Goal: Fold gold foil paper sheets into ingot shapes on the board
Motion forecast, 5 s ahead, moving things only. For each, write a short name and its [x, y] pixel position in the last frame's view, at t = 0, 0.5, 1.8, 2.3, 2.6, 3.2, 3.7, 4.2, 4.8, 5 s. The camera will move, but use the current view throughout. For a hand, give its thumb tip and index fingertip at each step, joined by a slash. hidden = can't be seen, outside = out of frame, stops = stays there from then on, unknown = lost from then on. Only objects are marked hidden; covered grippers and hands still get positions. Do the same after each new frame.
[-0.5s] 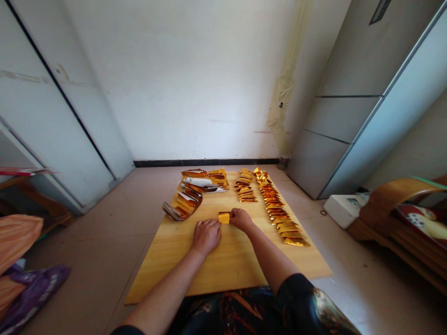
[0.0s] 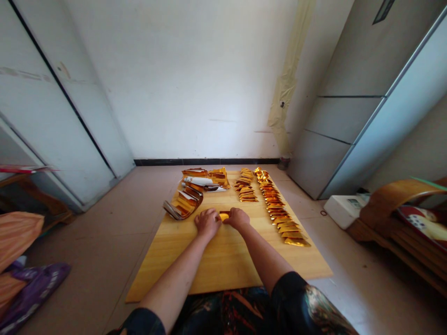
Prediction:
gold foil paper sheet with white back: [225, 217] [225, 217] [228, 219] [228, 220] [229, 223] [230, 223] [231, 224] [230, 228] stops
left hand: [219, 220]/[220, 221] [216, 222]/[220, 218] [219, 225]/[219, 226] [215, 227]/[222, 223] [214, 229]/[223, 225] [226, 229]/[224, 229] [225, 230]/[223, 228] [224, 230]/[223, 228] [225, 228]/[229, 226] [224, 228]/[228, 225]
right hand: [224, 222]/[229, 216] [233, 222]/[230, 217] [237, 223]/[234, 219] [237, 228]/[234, 226] [234, 235]/[235, 232] [239, 224]/[236, 216] [237, 220]/[234, 209] [233, 222]/[232, 223] [230, 226]/[230, 227] [234, 228]/[234, 229]

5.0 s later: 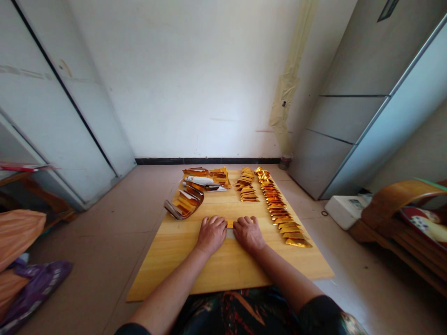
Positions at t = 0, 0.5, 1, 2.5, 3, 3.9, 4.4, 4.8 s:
left hand: [226, 228]/[229, 225] [225, 228]/[229, 224] [222, 232]/[229, 224] [223, 236]/[228, 226] stops
right hand: [235, 228]/[235, 228] [236, 233]/[234, 233] [240, 233]/[235, 230] [230, 224]/[231, 219] [224, 222]/[230, 216] [231, 221]/[228, 222] [230, 226]/[224, 224] [230, 227]/[224, 224]

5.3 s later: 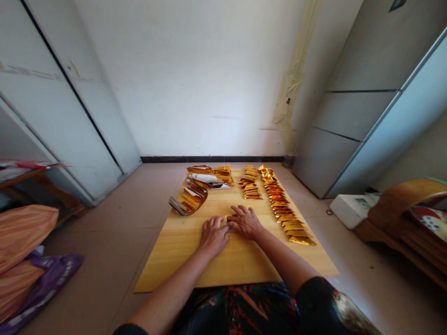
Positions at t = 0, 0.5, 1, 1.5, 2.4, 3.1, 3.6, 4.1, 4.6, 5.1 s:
gold foil paper sheet with white back: [230, 223] [229, 224] [230, 224] [231, 222] [236, 225] stops
left hand: [226, 234]/[230, 227] [226, 233]/[230, 227] [226, 233]/[229, 227] [227, 233]/[230, 227] [226, 234]/[234, 220] [233, 232]/[244, 220] [238, 236]/[241, 220] [232, 236]/[234, 219] [232, 232]/[237, 218] [237, 235]/[240, 228]
right hand: [229, 223]/[228, 220] [229, 226]/[227, 219] [231, 224]/[227, 218] [232, 227]/[231, 216] [245, 228]/[240, 225] [244, 229]/[240, 225] [244, 229]/[239, 225] [243, 228]/[239, 226] [243, 229]/[237, 225] [246, 235]/[241, 226]

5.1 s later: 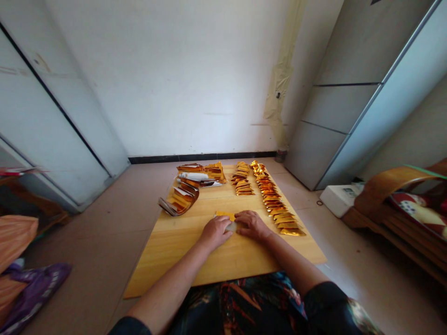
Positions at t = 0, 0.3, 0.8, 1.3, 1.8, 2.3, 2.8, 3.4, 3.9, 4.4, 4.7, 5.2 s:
left hand: [230, 232]/[233, 224] [230, 231]/[233, 225] [230, 227]/[232, 226] [229, 223]/[232, 226] [227, 224]/[230, 227] [226, 224]/[230, 225] [225, 225]/[231, 225] [224, 226]/[231, 227] [224, 227]/[230, 227] [223, 228]/[231, 226] [222, 228]/[230, 226] [221, 222]/[227, 225]
right hand: [239, 231]/[234, 222] [237, 228]/[234, 222] [237, 228]/[235, 223] [237, 220]/[235, 221] [237, 219]/[235, 219] [236, 220]/[235, 221] [237, 220]/[235, 221] [238, 219]/[235, 220] [239, 220]/[235, 220] [230, 225]/[235, 221] [233, 223]/[235, 220] [234, 226]/[229, 228]

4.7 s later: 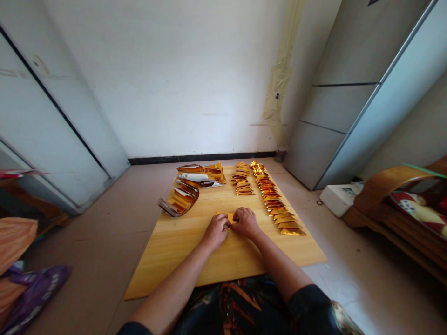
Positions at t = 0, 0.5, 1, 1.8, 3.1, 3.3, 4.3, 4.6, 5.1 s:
left hand: [223, 229]/[230, 227] [221, 223]/[227, 225] [218, 229]/[224, 225] [220, 232]/[222, 228] [213, 233]/[220, 231] [212, 234]/[219, 232] [213, 236]/[222, 229] stops
right hand: [233, 223]/[235, 221] [234, 227]/[229, 229] [229, 232]/[224, 233] [224, 228]/[225, 230] [225, 223]/[226, 225] stops

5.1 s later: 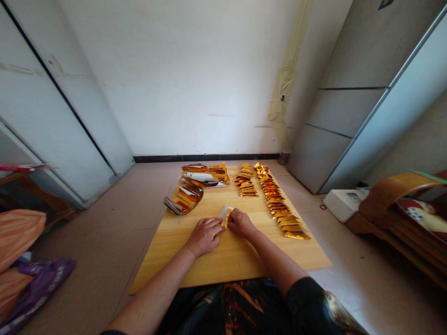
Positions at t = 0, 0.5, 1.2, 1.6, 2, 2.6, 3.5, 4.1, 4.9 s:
left hand: [217, 235]/[226, 230] [218, 235]/[226, 230] [219, 224]/[224, 225] [216, 226]/[219, 228] [218, 228]/[219, 227] [219, 226]/[219, 227] [220, 225]/[220, 228] [220, 226]/[222, 229] [218, 230]/[224, 229]
right hand: [231, 221]/[230, 223] [232, 222]/[230, 222] [231, 227]/[230, 228] [231, 229]/[230, 232] [230, 226]/[233, 230] [231, 227]/[233, 229] [234, 225]/[233, 226] stops

